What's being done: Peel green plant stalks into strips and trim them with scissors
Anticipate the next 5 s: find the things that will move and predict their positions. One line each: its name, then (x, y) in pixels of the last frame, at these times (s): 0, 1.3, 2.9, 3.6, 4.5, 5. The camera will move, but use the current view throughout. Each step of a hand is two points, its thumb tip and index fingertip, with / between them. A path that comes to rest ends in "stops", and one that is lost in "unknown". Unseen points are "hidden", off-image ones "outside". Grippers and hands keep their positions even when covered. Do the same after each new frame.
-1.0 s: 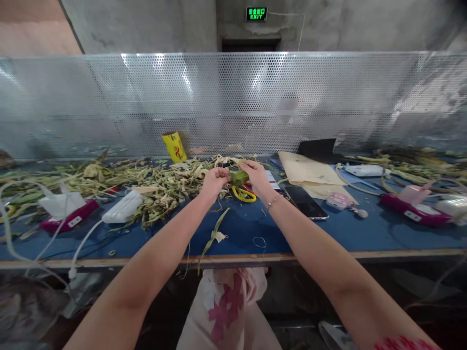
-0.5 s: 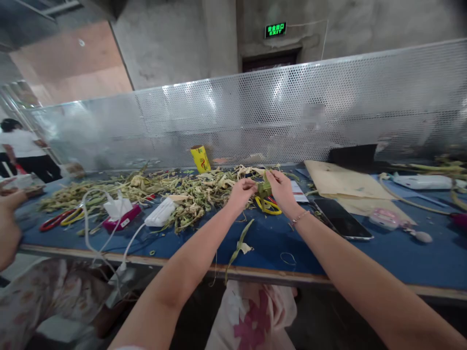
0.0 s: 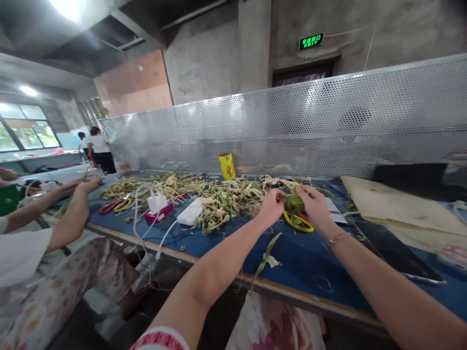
green plant stalk piece: (294, 203) (286, 192) (288, 192) (286, 196) stops
left hand: (281, 201)/(286, 197) (271, 186)/(273, 190) (279, 185)/(274, 193) (274, 188)/(272, 190) (268, 185)/(267, 189) (266, 180)/(266, 185)
right hand: (296, 188)/(293, 192) (296, 183)/(291, 189) (299, 183)/(291, 190) (290, 192)/(296, 197) (289, 188)/(281, 189) (293, 184)/(286, 185)

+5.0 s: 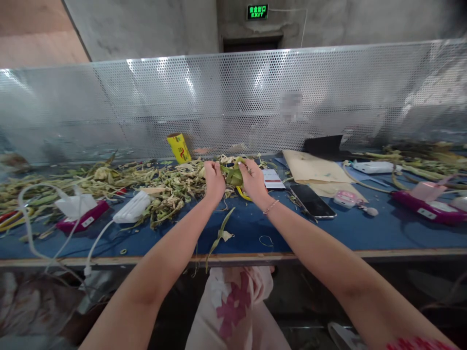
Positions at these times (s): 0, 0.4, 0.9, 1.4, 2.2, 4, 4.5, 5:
left hand: (216, 162)/(216, 168) (221, 161)/(220, 168) (211, 161)/(210, 167) (232, 163)/(229, 171) (230, 162)/(225, 171) (231, 164)/(229, 165) (229, 165)/(226, 165) (234, 167)/(231, 169)

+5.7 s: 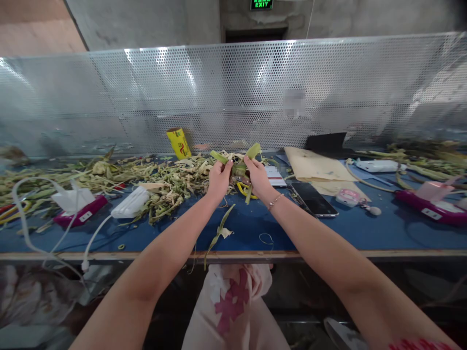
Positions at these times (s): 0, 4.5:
right hand: (243, 155)/(247, 166) (241, 159)/(238, 162)

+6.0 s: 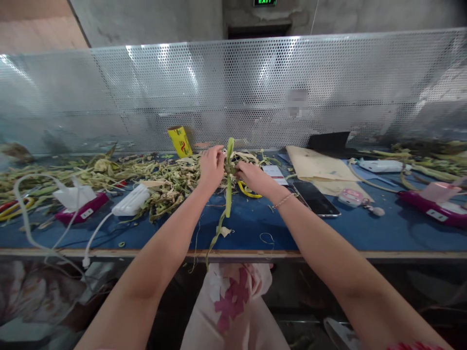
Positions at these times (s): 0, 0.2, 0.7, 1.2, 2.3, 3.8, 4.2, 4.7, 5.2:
green plant stalk piece: (230, 171) (235, 163) (235, 162) (235, 164) (238, 166) (237, 171) stops
left hand: (223, 153)/(224, 149) (235, 161)/(227, 150) (238, 167)/(238, 158) (238, 168)/(240, 160) (241, 172)/(239, 162) (237, 173)/(241, 167) stops
right hand: (238, 173)/(235, 175) (245, 168)/(241, 169) (241, 169)/(237, 170) (242, 169)/(239, 172) (244, 171)/(246, 173) (242, 170)/(241, 176) stops

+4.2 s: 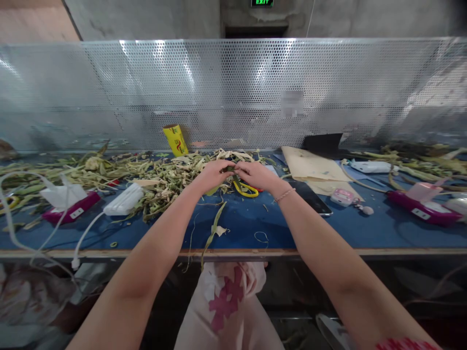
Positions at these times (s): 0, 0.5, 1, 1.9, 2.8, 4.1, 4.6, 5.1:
green plant stalk piece: (233, 170) (231, 168) (232, 170) (227, 157) (228, 160) (234, 161) (236, 165) (230, 164)
left hand: (234, 173)/(237, 167) (232, 171)/(236, 164) (234, 173)/(236, 167) (225, 159)/(218, 152) (223, 159)/(221, 160) (234, 163)/(230, 162) (234, 161)/(234, 162) (229, 157)/(228, 160)
right hand: (237, 171)/(235, 175) (237, 170)/(233, 173) (237, 172)/(235, 175) (240, 164)/(239, 163) unknown

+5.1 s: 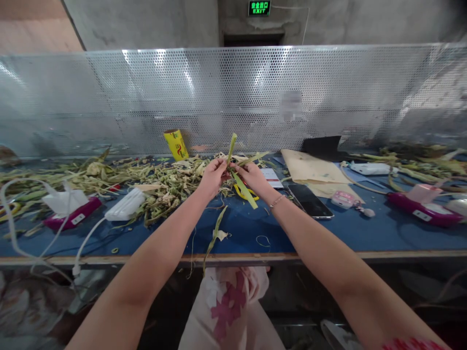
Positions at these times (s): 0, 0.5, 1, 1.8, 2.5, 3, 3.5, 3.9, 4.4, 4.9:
left hand: (230, 161)/(229, 165) (230, 159)/(228, 166) (231, 163)/(225, 169) (229, 165)/(227, 167) (226, 164)/(223, 169) (228, 166)/(224, 172) (236, 179)/(234, 182) (235, 170)/(233, 174) (231, 163)/(229, 171) (239, 175)/(235, 182)
right hand: (233, 167)/(232, 170) (235, 167)/(234, 170) (235, 167)/(239, 158) (233, 172)/(229, 173) (241, 161)/(243, 173) (245, 158)/(247, 166) (237, 165)/(234, 162) (235, 167)/(230, 167) (231, 170)/(226, 166) (240, 165)/(241, 174)

